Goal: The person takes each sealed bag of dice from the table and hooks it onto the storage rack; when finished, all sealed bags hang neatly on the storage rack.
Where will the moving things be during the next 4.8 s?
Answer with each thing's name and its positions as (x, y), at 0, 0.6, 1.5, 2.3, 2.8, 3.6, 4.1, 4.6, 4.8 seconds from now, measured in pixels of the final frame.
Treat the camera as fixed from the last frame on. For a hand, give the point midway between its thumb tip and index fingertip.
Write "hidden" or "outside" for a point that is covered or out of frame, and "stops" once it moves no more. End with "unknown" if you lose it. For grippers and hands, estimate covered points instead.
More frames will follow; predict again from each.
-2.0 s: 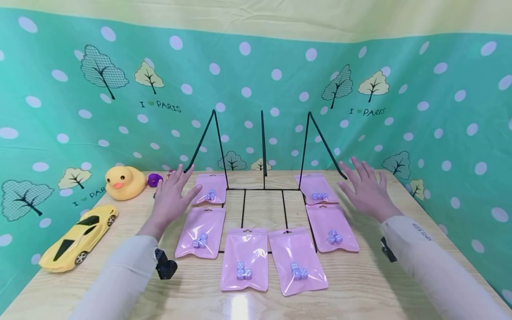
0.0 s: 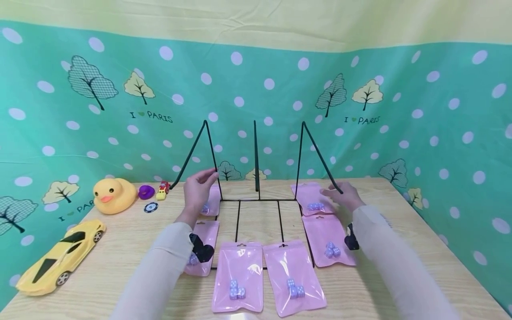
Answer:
pink sealed bag of dice: (313, 198) (312, 198) (316, 191) (318, 187) (323, 183) (325, 196) (323, 214) (336, 223) (342, 224)
right hand: (325, 190) (320, 197) (321, 191) (322, 188) (329, 184) (331, 200) (329, 217) (344, 227) (351, 229)

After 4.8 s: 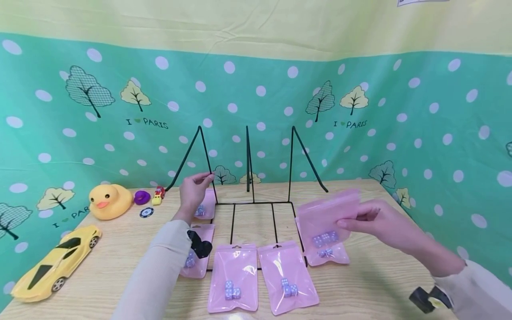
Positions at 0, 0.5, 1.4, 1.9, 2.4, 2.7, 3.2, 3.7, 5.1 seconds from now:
pink sealed bag of dice: (327, 220) (329, 214) (316, 205) (310, 193) (307, 182) (303, 175) (300, 169) (296, 162) (294, 153)
right hand: (338, 226) (338, 218) (327, 208) (321, 193) (317, 180) (312, 174) (307, 166) (303, 160) (305, 165)

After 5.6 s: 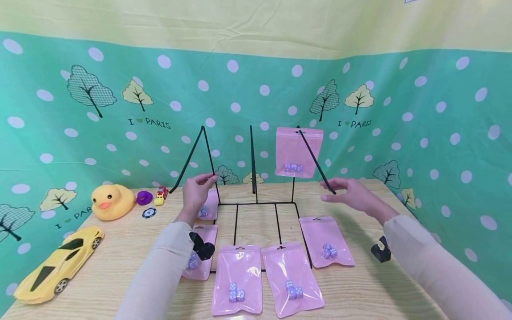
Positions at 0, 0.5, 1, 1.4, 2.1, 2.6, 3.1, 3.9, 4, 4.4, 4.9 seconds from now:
pink sealed bag of dice: (326, 241) (326, 241) (326, 241) (327, 240) (327, 239) (326, 240) (328, 237) (335, 224) (335, 222) (335, 217) (327, 219)
right hand: (319, 192) (328, 215) (327, 228) (328, 229) (331, 231) (330, 224) (334, 220) (343, 205) (344, 203) (345, 199) (338, 203)

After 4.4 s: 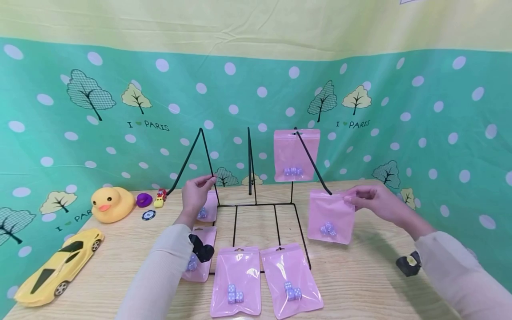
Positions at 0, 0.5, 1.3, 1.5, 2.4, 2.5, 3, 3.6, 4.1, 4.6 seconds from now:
pink sealed bag of dice: (331, 218) (323, 219) (325, 232) (326, 232) (323, 221) (322, 217) (316, 202) (309, 188) (304, 178) (298, 168)
right hand: (343, 200) (336, 203) (345, 212) (349, 210) (342, 197) (341, 195) (333, 183) (325, 168) (319, 159) (317, 152)

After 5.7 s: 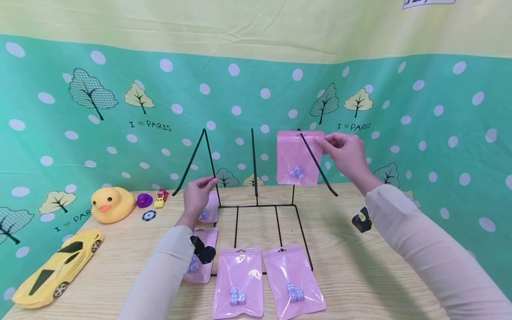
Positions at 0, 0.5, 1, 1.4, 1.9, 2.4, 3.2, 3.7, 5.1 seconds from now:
pink sealed bag of dice: (294, 281) (294, 281) (294, 281) (294, 281) (294, 281) (294, 281) (294, 281) (294, 279) (290, 266)
right hand: (314, 141) (314, 142) (323, 150) (323, 168) (305, 211) (294, 243) (290, 257) (290, 259) (302, 244)

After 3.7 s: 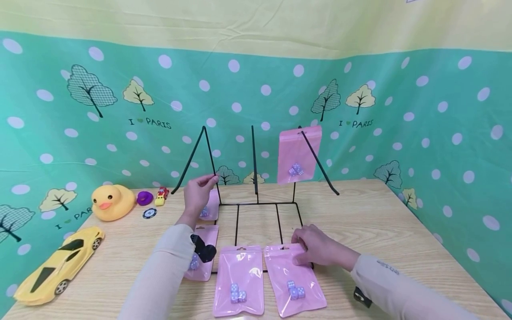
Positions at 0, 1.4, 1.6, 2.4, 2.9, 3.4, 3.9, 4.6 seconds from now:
pink sealed bag of dice: (294, 278) (291, 265) (290, 254) (264, 249) (254, 230) (253, 202) (253, 180) (254, 162)
right hand: (291, 258) (302, 243) (302, 238) (285, 227) (274, 205) (271, 188) (268, 166) (266, 148)

